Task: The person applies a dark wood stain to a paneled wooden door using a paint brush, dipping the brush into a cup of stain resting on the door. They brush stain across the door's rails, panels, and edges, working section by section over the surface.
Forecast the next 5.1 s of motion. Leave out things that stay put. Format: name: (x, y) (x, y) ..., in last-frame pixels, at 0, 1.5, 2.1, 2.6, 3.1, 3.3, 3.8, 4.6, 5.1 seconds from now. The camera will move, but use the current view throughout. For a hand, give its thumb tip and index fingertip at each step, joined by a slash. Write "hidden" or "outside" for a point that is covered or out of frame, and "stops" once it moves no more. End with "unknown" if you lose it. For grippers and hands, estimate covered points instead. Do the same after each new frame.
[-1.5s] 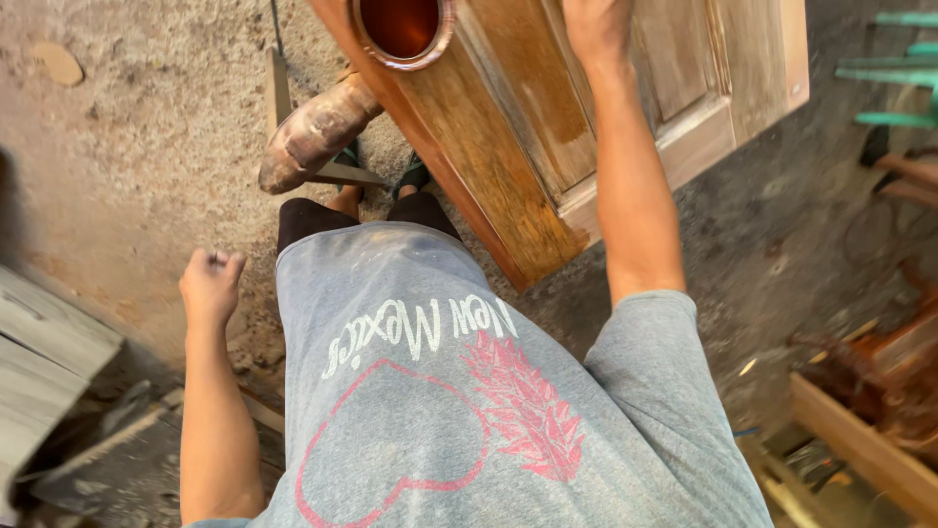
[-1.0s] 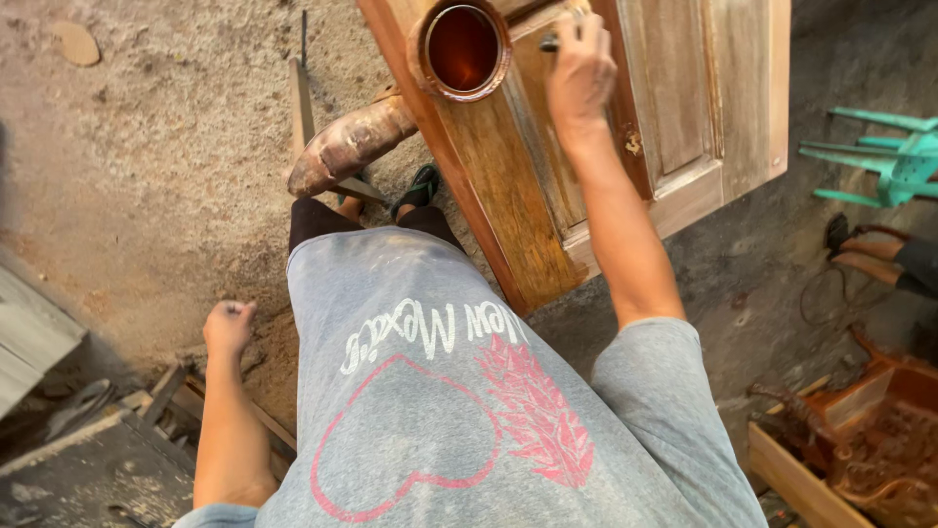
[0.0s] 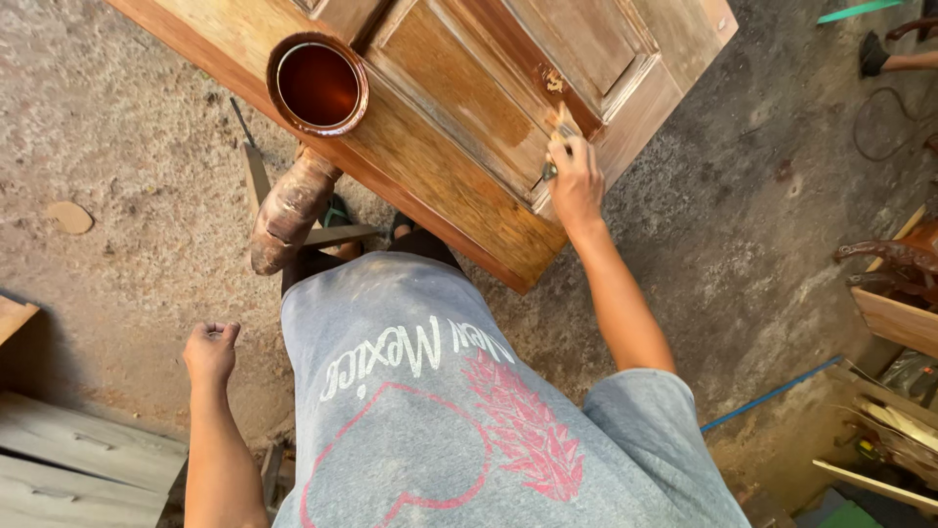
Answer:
yellow-handled paint brush: (561, 138) (550, 140) (537, 106) (470, 2) (534, 64) (554, 84) (589, 151) (509, 103) (486, 126)
left hand: (238, 321)/(223, 329) (247, 318)/(231, 338) (254, 335)/(239, 355) (270, 330)/(260, 349) (272, 367)/(266, 386) (265, 349)/(256, 367) (233, 292)/(218, 307) (390, 216)/(390, 169) (389, 222)/(393, 175)
right hand: (552, 156)/(550, 148) (544, 159)/(539, 146) (522, 125)/(525, 115) (465, 9)/(479, 5) unknown

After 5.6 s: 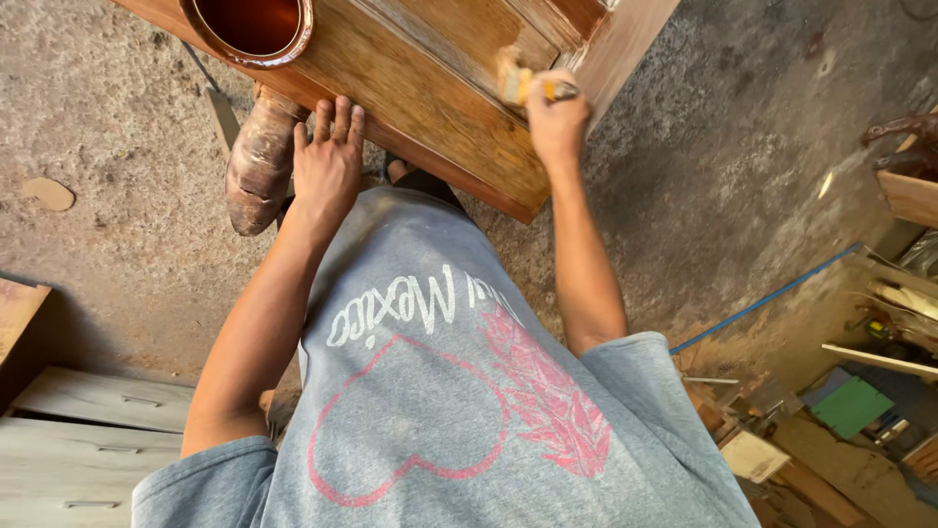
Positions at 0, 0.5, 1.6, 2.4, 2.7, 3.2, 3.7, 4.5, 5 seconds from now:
yellow-handled paint brush: (533, 87) (535, 19) (577, 67) (559, 53) (545, 62) (537, 97) outside outside outside
left hand: (352, 148)/(357, 106) (349, 147)/(356, 101) (348, 147)/(358, 103) (348, 146)/(359, 98) (359, 150)/(361, 99) (361, 145)/(368, 98) (364, 140)/(370, 93) (362, 133)/(375, 85) (370, 126)/(381, 81)
right hand: (544, 84)/(545, 88) (537, 20)/(540, 21) (575, 72)/(576, 61) (555, 61)/(555, 53) (548, 66)/(547, 61) (527, 93)/(529, 85) outside outside outside

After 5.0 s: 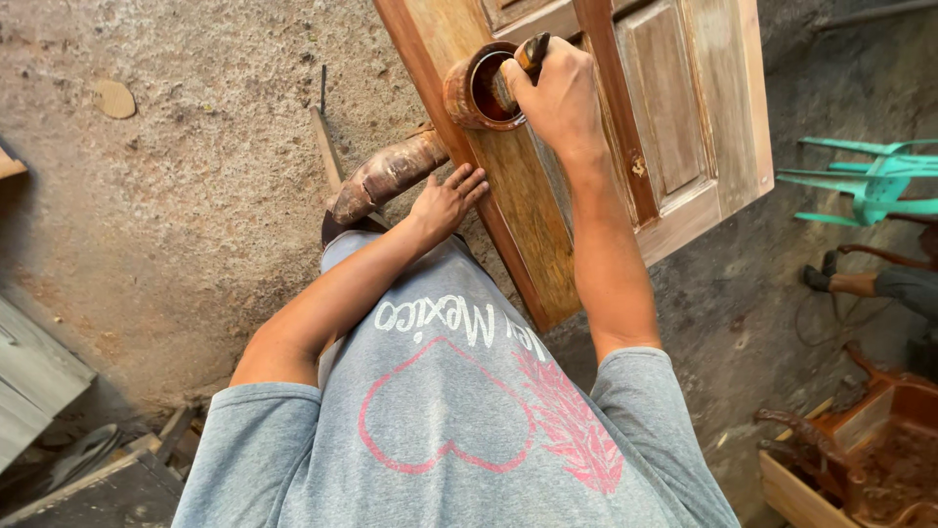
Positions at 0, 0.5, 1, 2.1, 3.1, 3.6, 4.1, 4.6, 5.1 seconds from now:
yellow-handled paint brush: (520, 69) (523, 71) (585, 126) (600, 256) (596, 252) (588, 251) (593, 248) (633, 232) (605, 253)
left hand: (461, 203)/(487, 180) (467, 206)/(491, 184) (457, 210)/(484, 187) (445, 233)/(472, 189) (449, 211)/(476, 186) stops
right hand: (509, 62)/(526, 64) (519, 61)/(532, 70) (599, 107)/(592, 115) (613, 244)/(615, 256) (597, 249)/(607, 247) (594, 249)/(587, 241) (594, 248)/(588, 243) (626, 235)/(624, 229) (622, 250)/(618, 244)

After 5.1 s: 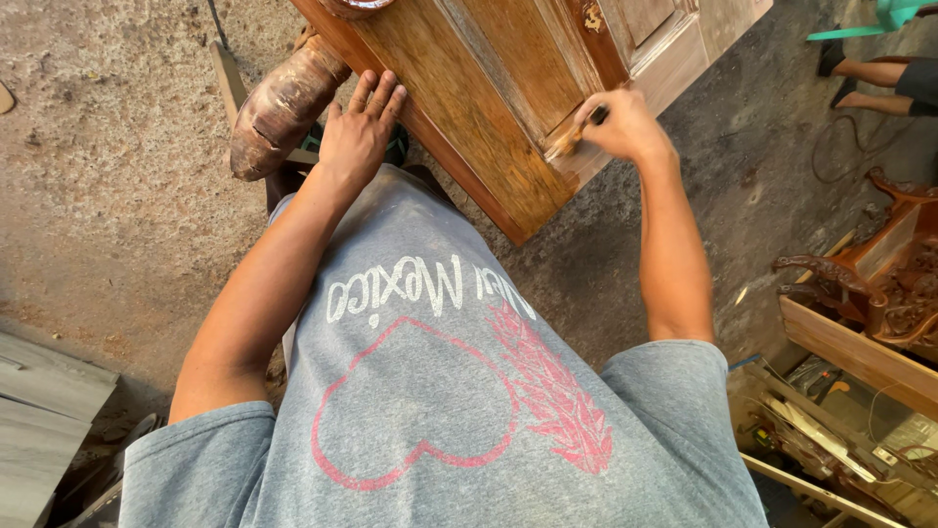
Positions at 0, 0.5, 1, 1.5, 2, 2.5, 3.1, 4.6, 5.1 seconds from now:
yellow-handled paint brush: (579, 131) (586, 120) (583, 120) (556, 128) (622, 98) (596, 34) (578, 61) (599, 100) (575, 168)
left hand: (377, 126)/(401, 86) (373, 127)/(398, 85) (368, 129)/(392, 88) (368, 130)/(393, 90) (372, 131)/(395, 90) (371, 130)/(394, 89) (373, 135)/(396, 95) (369, 148)/(398, 97) (368, 147)/(396, 98)
right hand: (599, 121)/(593, 114) (603, 118)/(593, 111) (581, 125)/(569, 121) (545, 124)/(552, 126) (622, 92)/(624, 102) (588, 41)/(597, 41) (578, 84)/(579, 71) (592, 108)/(587, 99) (583, 166)/(583, 167)

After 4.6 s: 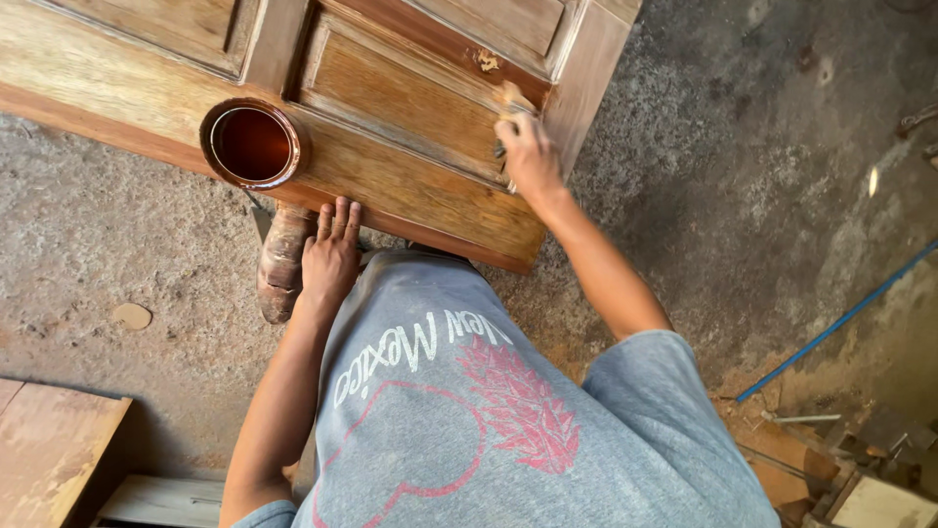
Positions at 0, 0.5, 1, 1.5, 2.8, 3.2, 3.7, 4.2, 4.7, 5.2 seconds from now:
yellow-handled paint brush: (510, 120) (524, 181) (552, 213) (539, 232) (498, 172) (420, 136) (427, 126) (589, 290) (620, 307) (633, 345)
left hand: (353, 249)/(354, 203) (353, 249)/(354, 204) (333, 236)/(327, 222) (260, 212)/(228, 191) (288, 271)/(286, 261) (272, 270)/(270, 264) (260, 248)/(233, 236) (293, 186)/(201, 151) (297, 150)/(179, 133) (292, 142)/(177, 113)
right hand: (509, 130)/(500, 125) (530, 177)/(532, 177) (554, 218)/(557, 211) (545, 233)/(549, 229) (500, 180)/(506, 175) (415, 146)/(422, 137) (417, 135)/(427, 134) (588, 289)/(594, 285) (618, 306)/(625, 302) (633, 347)/(638, 343)

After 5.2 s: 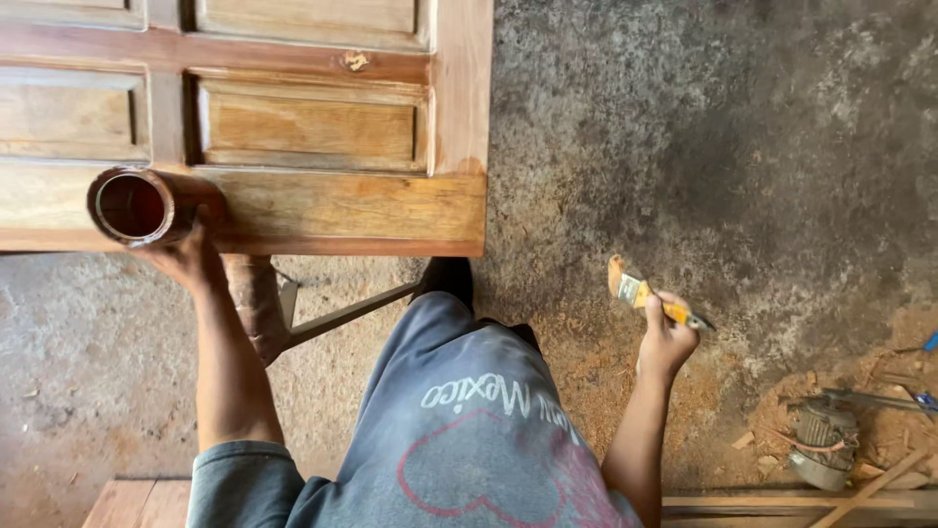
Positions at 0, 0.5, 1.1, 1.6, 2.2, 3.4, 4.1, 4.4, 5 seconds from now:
yellow-handled paint brush: (652, 298) (706, 286) (692, 32) outside outside outside outside outside outside
open can of wood stain: (150, 207) (161, 206) (210, 179) (284, 10) outside outside stops
left hand: (200, 196)/(87, 201) (200, 199)/(72, 218) (260, 192)/(174, 203) (340, 36)/(263, 43) outside (456, 193)/(480, 201) (465, 175)/(489, 183) (475, 163)/(501, 171) (465, 173)/(466, 178)
right hand: (652, 300)/(659, 294) (711, 283)/(715, 281) (712, 26)/(709, 21) outside outside outside outside outside outside

